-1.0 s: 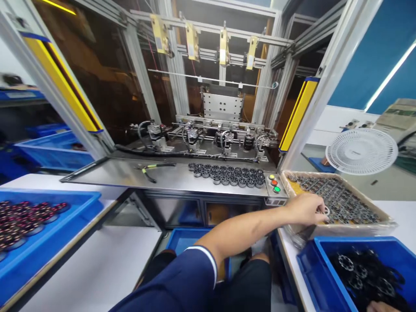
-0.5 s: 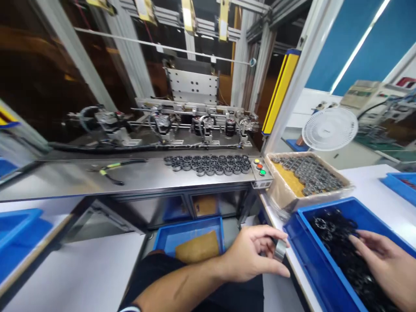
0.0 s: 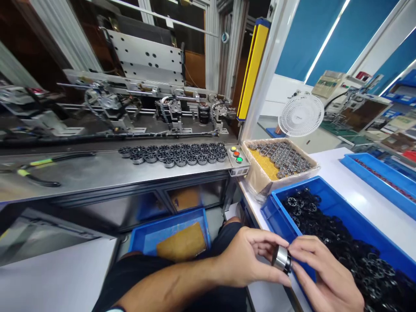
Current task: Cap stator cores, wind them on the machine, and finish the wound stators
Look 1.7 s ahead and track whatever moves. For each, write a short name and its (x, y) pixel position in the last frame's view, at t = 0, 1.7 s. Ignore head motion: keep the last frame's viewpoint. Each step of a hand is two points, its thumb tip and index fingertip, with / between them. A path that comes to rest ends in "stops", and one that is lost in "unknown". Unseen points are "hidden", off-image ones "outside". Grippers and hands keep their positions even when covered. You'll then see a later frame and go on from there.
steel stator core: (280, 258) (262, 242)
left hand: (290, 311)/(290, 248) (280, 262)/(279, 229)
right hand: (298, 261)/(290, 257) (326, 224)/(337, 239)

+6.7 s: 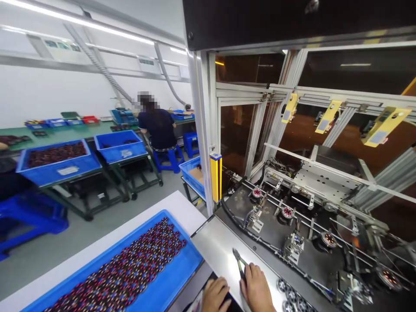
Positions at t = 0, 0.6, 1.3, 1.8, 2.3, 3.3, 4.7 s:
green and black wire cutters: (241, 266) (238, 208) (246, 197) (245, 197) (275, 213) (300, 226) (392, 306)
left hand: (232, 292)/(233, 292) (243, 270)/(244, 273) (245, 272)/(241, 272) (245, 271)/(242, 269) (246, 268)/(242, 265) (245, 271)/(241, 269) (246, 273)/(240, 281)
right hand: (241, 276)/(243, 267) (235, 206)/(231, 208) (244, 193)/(241, 195) (244, 192)/(241, 194) (272, 213)/(268, 215) (292, 244)/(281, 237) outside/(381, 310)

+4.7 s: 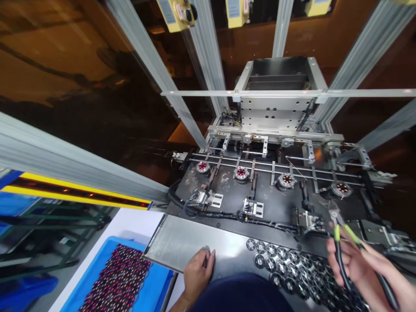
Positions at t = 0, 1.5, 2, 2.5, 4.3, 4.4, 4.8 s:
green and black wire cutters: (344, 236) (238, 254) (232, 240) (227, 245) stops
red wound stator: (203, 166) (203, 166) (203, 166) (203, 166) (196, 167) (190, 167) (179, 241)
red wound stator: (241, 172) (241, 172) (241, 172) (241, 172) (231, 249) (224, 259) (194, 244)
left hand: (213, 253)/(209, 262) (214, 256)/(217, 268) unknown
right hand: (356, 252)/(335, 237) (232, 286)/(227, 271) (231, 268)/(228, 254) (243, 198)/(238, 192) (230, 261)/(227, 257) (225, 269)/(223, 266) (190, 255)/(191, 249)

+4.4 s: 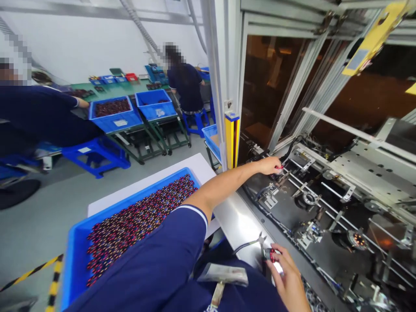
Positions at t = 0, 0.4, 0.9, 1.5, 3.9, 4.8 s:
red wound stator: (278, 168) (235, 210) stops
red wound stator: (272, 255) (243, 222) hidden hidden (242, 223) (242, 223)
copper wound stator: (358, 239) (358, 239) (358, 239) (362, 244) (228, 218) (228, 220)
copper wound stator: outside outside outside outside hidden (232, 231)
left hand: (280, 175)/(282, 170) (238, 219)/(239, 212) (259, 208)/(259, 200) (364, 249)/(373, 245) (232, 225)/(232, 218) (254, 258)/(256, 252)
right hand: (273, 263)/(270, 259) (238, 227)/(238, 224) (276, 269)/(277, 269) outside unknown

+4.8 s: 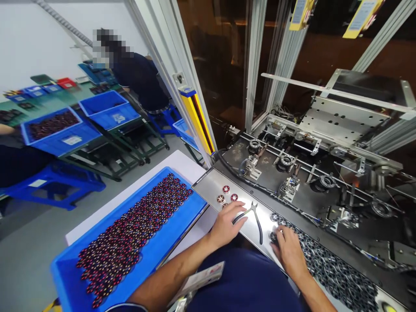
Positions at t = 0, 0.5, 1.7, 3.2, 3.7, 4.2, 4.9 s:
black capped stator core: (275, 236) (263, 226) (251, 212) (255, 144) stops
left hand: (245, 218)/(247, 212) (260, 227)/(268, 224) (242, 212)/(250, 201) (212, 186)/(212, 182) (215, 199)/(217, 194) (279, 258)/(289, 257) (288, 249)/(285, 235)
right hand: (275, 239)/(271, 234) (264, 234)/(259, 224) unknown

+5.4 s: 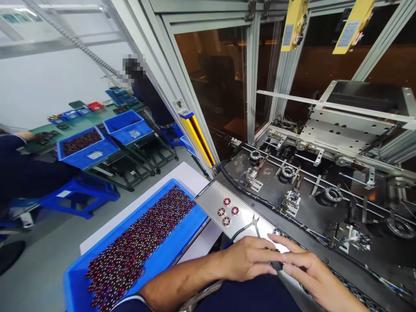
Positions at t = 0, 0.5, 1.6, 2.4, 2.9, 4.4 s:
black capped stator core: (277, 264) (290, 168) (285, 172) stops
black capped stator core: hidden (277, 232) (254, 211) (268, 232) (303, 287) (329, 194)
left hand: (279, 278)/(288, 261) (272, 243)/(276, 233) (253, 218)/(255, 213) (268, 243)/(265, 225) (304, 308)/(311, 287) (293, 298)/(295, 289)
right hand: (282, 266)/(268, 261) (291, 172)/(292, 178) (282, 173)/(283, 173) (274, 247)/(266, 228) (306, 299)/(290, 304) (326, 196)/(326, 195)

